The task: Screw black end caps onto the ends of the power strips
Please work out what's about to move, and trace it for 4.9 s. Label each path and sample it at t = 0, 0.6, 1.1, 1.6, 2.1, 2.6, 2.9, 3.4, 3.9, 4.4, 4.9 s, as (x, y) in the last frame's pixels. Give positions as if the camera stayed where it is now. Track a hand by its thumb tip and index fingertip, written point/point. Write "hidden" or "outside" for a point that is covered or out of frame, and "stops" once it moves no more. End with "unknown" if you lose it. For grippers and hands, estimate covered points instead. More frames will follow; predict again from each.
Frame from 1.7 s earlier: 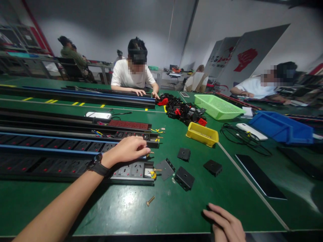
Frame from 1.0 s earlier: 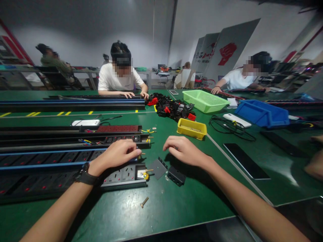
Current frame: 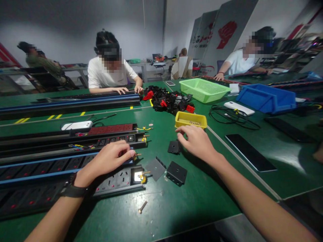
black plastic end cap: (156, 168) (156, 168) (156, 168) (156, 168) (156, 168) (158, 163) (159, 158) (154, 166) (153, 172) (152, 174) (151, 174)
right hand: (179, 134)/(177, 134) (171, 144)/(172, 137) (174, 142)/(175, 135) (175, 141)/(175, 134) (158, 156)/(157, 154) (163, 154)/(159, 152) (166, 152)/(160, 152) (161, 156)/(158, 162) (160, 161)/(159, 169) (161, 162)/(158, 171) (159, 164)/(154, 171)

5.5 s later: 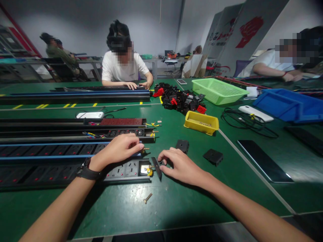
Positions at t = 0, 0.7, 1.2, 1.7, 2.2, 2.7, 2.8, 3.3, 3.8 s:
left hand: (144, 145)/(135, 151) (144, 147)/(134, 151) (150, 166)/(140, 160) (153, 166)/(141, 161) (150, 167)/(139, 163) (149, 154)/(135, 157) (148, 153)/(135, 156) (142, 142)/(130, 147) (144, 146)/(134, 151)
right hand: (163, 166)/(159, 163) (159, 168)/(159, 165) (157, 169)/(159, 167) (154, 173)/(156, 169) (156, 172)/(155, 169) (158, 168)/(155, 166) (159, 164)/(155, 158) (186, 132)/(187, 131) (183, 135)/(184, 134)

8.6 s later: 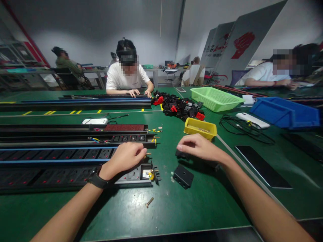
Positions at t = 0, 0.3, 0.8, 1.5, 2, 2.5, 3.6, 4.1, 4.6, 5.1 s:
black plastic end cap: (183, 176) (183, 176) (182, 175) (169, 160) (168, 155) (170, 153) (172, 157) (171, 157) stops
right hand: (177, 148)/(179, 152) (188, 186)/(171, 164) (190, 191)/(176, 170) (168, 163)/(174, 161) (166, 157)/(170, 157) (167, 150)/(170, 151) (170, 149)/(174, 152) (170, 151)/(170, 151) (168, 154)/(168, 154) (166, 157)/(167, 157)

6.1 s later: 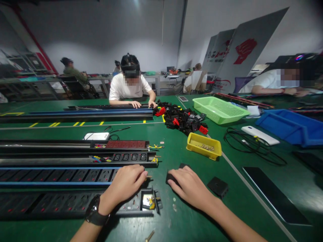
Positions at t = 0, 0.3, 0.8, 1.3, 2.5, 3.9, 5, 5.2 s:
left hand: (147, 171)/(142, 180) (147, 171)/(142, 179) (148, 171)/(142, 179) (151, 173)/(142, 179) outside/(123, 237) (151, 240)/(155, 238) outside outside
right hand: (170, 180)/(170, 181) (171, 183)/(171, 183) (170, 182)/(171, 181) (169, 182)/(171, 182) (169, 183)/(172, 184) (171, 185)/(172, 184) (171, 187)/(172, 183) (173, 189)/(171, 180)

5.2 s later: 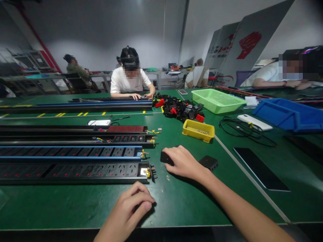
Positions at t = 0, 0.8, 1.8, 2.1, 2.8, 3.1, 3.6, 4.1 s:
left hand: (149, 203)/(155, 206) (151, 203)/(148, 213) (150, 203)/(146, 213) (151, 202)/(146, 214) (152, 202)/(147, 214) (150, 201)/(147, 213) (147, 201)/(149, 206) (146, 200)/(144, 208)
right hand: (166, 164)/(164, 157) (166, 155)/(164, 154) (167, 149)/(165, 150) (167, 150)/(165, 148) (167, 153)/(163, 149) (169, 148)/(165, 147) (169, 149)/(165, 148) (167, 151)/(164, 149)

